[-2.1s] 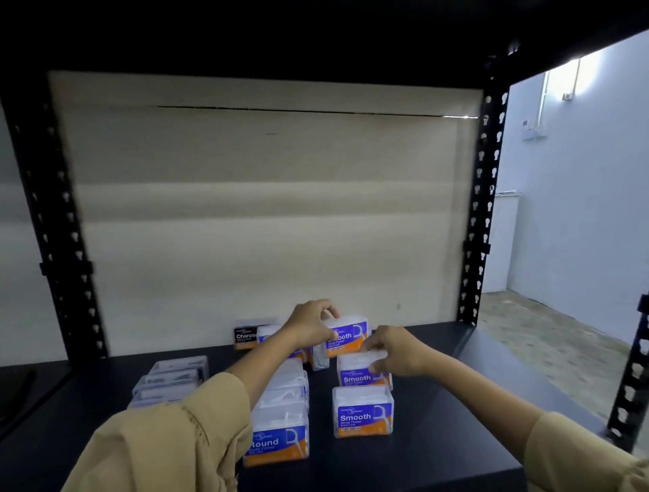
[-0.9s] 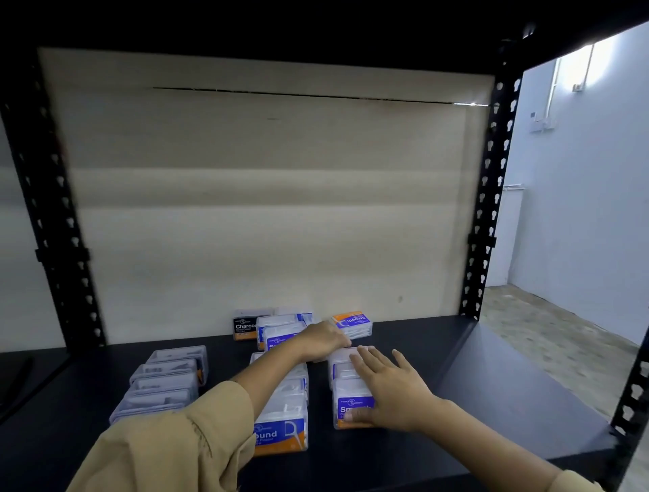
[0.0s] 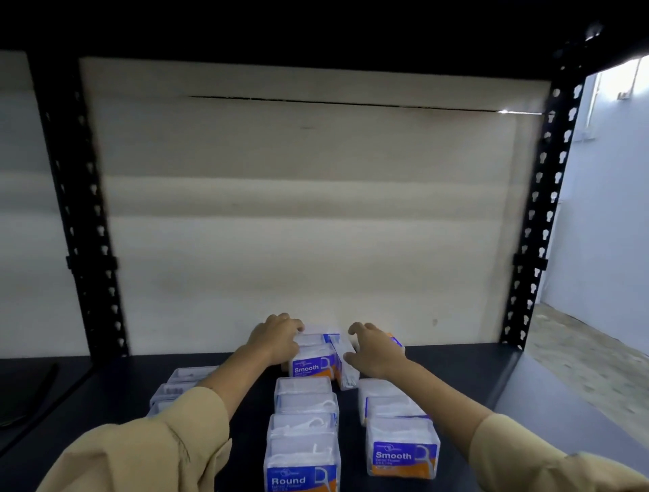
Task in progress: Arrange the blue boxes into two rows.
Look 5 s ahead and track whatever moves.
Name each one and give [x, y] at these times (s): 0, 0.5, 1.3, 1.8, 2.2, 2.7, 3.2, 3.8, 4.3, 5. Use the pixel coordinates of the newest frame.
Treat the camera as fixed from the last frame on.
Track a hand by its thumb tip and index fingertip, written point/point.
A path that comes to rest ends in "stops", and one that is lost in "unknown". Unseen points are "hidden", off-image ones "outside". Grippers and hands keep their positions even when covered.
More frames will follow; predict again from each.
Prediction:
purple Smooth floss box: [346, 364] [348, 363] [355, 364] [359, 364] [372, 366] [382, 369] [382, 369] [382, 370] [383, 370] [382, 386]
blue Round floss box: [307, 341] [300, 340] [279, 354] [260, 365] [258, 362] [267, 358] [281, 360] [306, 371] [304, 373] [303, 378]
left hand: [292, 342]/[302, 326] [291, 339]/[305, 333] [272, 350]/[283, 336] [264, 362]/[262, 344] [259, 349]/[259, 333] [264, 341]/[271, 330] [278, 342]/[284, 333] [288, 372]/[302, 363] [293, 364]/[306, 367] [289, 372]/[304, 373]
right hand: [346, 354]/[349, 330] [336, 355]/[342, 332] [356, 357]/[355, 337] [360, 362]/[363, 339] [380, 367]/[376, 346] [398, 368]/[384, 354] [402, 366]/[385, 355] [402, 365]/[384, 355] [402, 364]/[382, 360] [404, 379]/[378, 378]

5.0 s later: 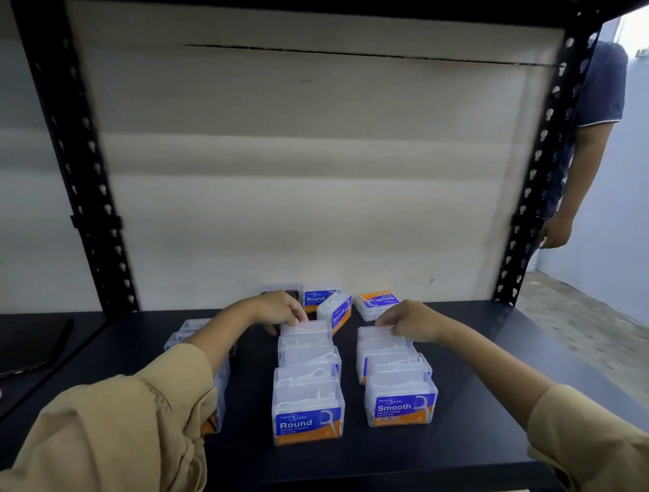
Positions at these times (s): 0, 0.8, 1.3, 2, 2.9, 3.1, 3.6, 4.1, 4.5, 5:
purple Smooth floss box: [376, 303] [378, 304] [371, 304] [406, 300] [385, 319] [380, 323] [382, 322] [372, 326] stops
purple Smooth floss box: [336, 312] [336, 312] [338, 309] [340, 314] [355, 311] [365, 308] [380, 309] [367, 315] stops
left hand: [293, 323]/[307, 324] [321, 294]/[321, 293] [340, 308]/[333, 292] [337, 315]/[339, 295] [348, 305]/[352, 292] [347, 302]/[363, 296] [358, 306]/[375, 305] [324, 286]/[340, 279] [269, 285]/[283, 268] [272, 294]/[278, 277]
right hand: [400, 328]/[376, 328] [399, 299]/[389, 287] [377, 320]/[370, 286] [396, 293]/[403, 275] [389, 306]/[398, 319] [390, 309]/[392, 318] [395, 316]/[398, 320] [374, 288]/[375, 284] [333, 295]/[328, 274] [327, 294]/[321, 273]

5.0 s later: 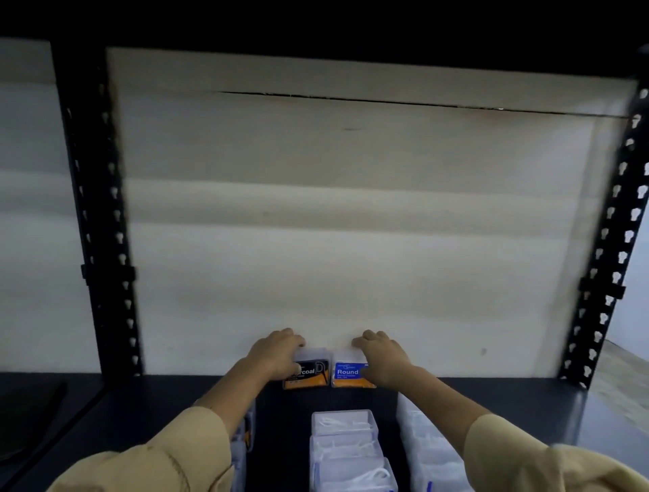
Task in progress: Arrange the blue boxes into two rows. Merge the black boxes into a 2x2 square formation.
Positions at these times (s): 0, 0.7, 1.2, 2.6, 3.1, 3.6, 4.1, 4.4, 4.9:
blue Round floss box: [352, 369] [348, 382] [328, 395] [319, 411] [320, 417] stops
black Charcoal floss box: [307, 369] [281, 376] [239, 386] [233, 394] stops
pair of black Charcoal floss boxes: [205, 440] [205, 440] [205, 440] [205, 440] [205, 440] [205, 440] [194, 448] [195, 442] [204, 472]
left hand: [298, 363]/[304, 341] [270, 364]/[276, 345] [227, 378]/[237, 355] [211, 387]/[231, 373] [217, 400]/[224, 365] [179, 470]/[197, 414] outside/[213, 463] outside/[209, 470] outside/[134, 475]
right hand: [362, 366]/[354, 338] [355, 375]/[353, 352] [338, 392]/[333, 368] [340, 398]/[325, 392] [296, 417]/[292, 387] [239, 491]/[243, 433] [214, 470]/[211, 433] [204, 460]/[204, 434] [182, 475]/[191, 425]

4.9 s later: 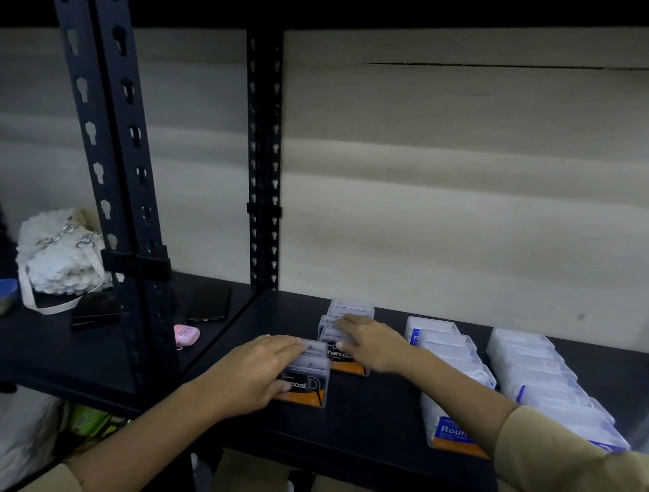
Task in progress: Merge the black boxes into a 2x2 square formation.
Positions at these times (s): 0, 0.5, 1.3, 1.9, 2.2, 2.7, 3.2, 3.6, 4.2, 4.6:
black Charcoal floss box: [353, 304] [353, 304] [353, 304] [353, 304] [353, 304] [353, 304] [355, 306] [328, 310] [296, 312] [291, 315]
black Charcoal floss box: [350, 312] [350, 312] [350, 312] [350, 312] [350, 312] [346, 323] [348, 325] [349, 326] [341, 322] [337, 323]
pair of black Charcoal floss boxes: [344, 348] [344, 351] [332, 361] stops
pair of black Charcoal floss boxes: [302, 375] [279, 351] [283, 351] [282, 350] [281, 350] [275, 351] stops
left hand: [299, 377]/[315, 331] [270, 351]/[290, 313] [273, 349]/[296, 313] [282, 354]/[299, 314] [280, 354]/[299, 315] [323, 290]/[335, 280] [346, 299]/[363, 300] [324, 299]/[335, 296] [283, 297]/[305, 300] [279, 306]/[304, 310]
right hand: [337, 341]/[336, 317] [347, 360]/[334, 319] [327, 367]/[323, 321] [322, 368]/[321, 323] [320, 368]/[321, 323] [363, 308]/[357, 297] [366, 317]/[364, 312] [360, 320]/[366, 314] [352, 322]/[349, 307] [352, 323]/[346, 311]

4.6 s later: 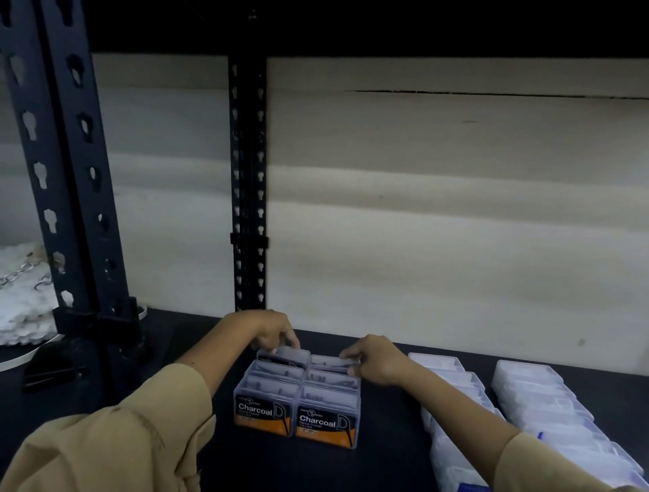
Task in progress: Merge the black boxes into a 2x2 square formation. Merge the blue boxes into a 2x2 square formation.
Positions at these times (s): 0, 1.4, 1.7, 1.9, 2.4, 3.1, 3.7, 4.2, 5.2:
pair of blue Round floss boxes: [458, 472] [458, 472] [458, 472] [458, 472] [449, 458] [441, 460] [395, 460] [393, 449] [402, 438]
pair of blue Round floss boxes: [478, 401] [478, 401] [478, 401] [478, 401] [478, 401] [480, 413] [473, 432] [501, 451] [497, 457]
black Charcoal floss box: [282, 358] [273, 370] stops
black Charcoal floss box: [333, 365] [328, 374] [346, 378] stops
left hand: [268, 349]/[296, 351] [256, 364]/[286, 363] [304, 341]/[322, 330] [368, 351]/[380, 337] outside/[500, 416] outside/[497, 422] outside/[450, 415] [435, 480]/[440, 400] [435, 466]/[447, 391]
right hand: [349, 366]/[342, 350] [350, 369]/[336, 360] [381, 360]/[370, 347] [434, 370]/[420, 362] [527, 425]/[506, 419] [473, 407]/[456, 373] [472, 440]/[448, 381] [503, 459]/[471, 396] [492, 481]/[469, 395]

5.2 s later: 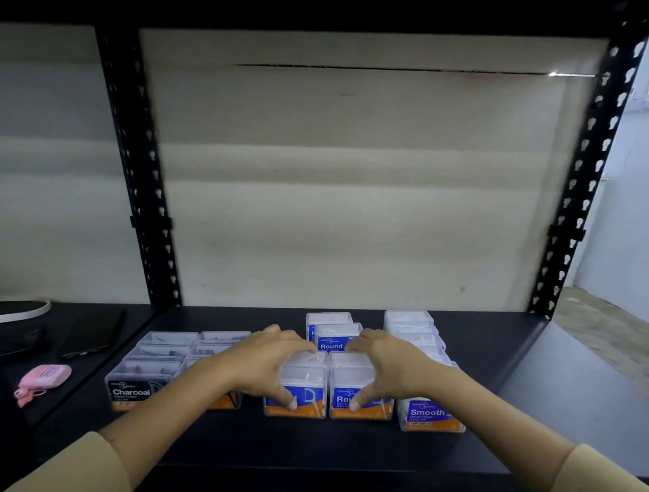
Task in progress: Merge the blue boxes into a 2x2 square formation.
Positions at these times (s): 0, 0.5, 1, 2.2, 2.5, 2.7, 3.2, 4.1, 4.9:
blue Round floss box: [337, 338] [337, 338] [335, 338] [353, 342] [353, 346] [354, 345] [347, 343] [337, 339] [352, 342]
blue Round floss box: [327, 321] [327, 321] [320, 321] [303, 341] [301, 344] [301, 344] [310, 342] [305, 340] [300, 340]
pair of blue Round floss boxes: [297, 387] [298, 386] [296, 386] [296, 386] [296, 386] [296, 386] [297, 386] [289, 379] [289, 371]
pair of blue Round floss boxes: [360, 387] [357, 386] [359, 388] [359, 388] [359, 388] [359, 388] [358, 387] [348, 380] [350, 357]
left hand: [302, 400]/[322, 339] [301, 388]/[318, 349] [318, 314]/[330, 297] [282, 342]/[308, 327] [280, 346]/[308, 334] [298, 339]/[313, 327] [299, 406]/[334, 325] [296, 396]/[328, 317] [446, 413]/[445, 351]
right hand: [347, 404]/[343, 340] [355, 389]/[345, 354] [337, 324]/[331, 304] [359, 341]/[349, 326] [363, 341]/[350, 333] [348, 344]/[345, 335] [359, 403]/[335, 327] [346, 395]/[328, 323] [444, 342]/[426, 332]

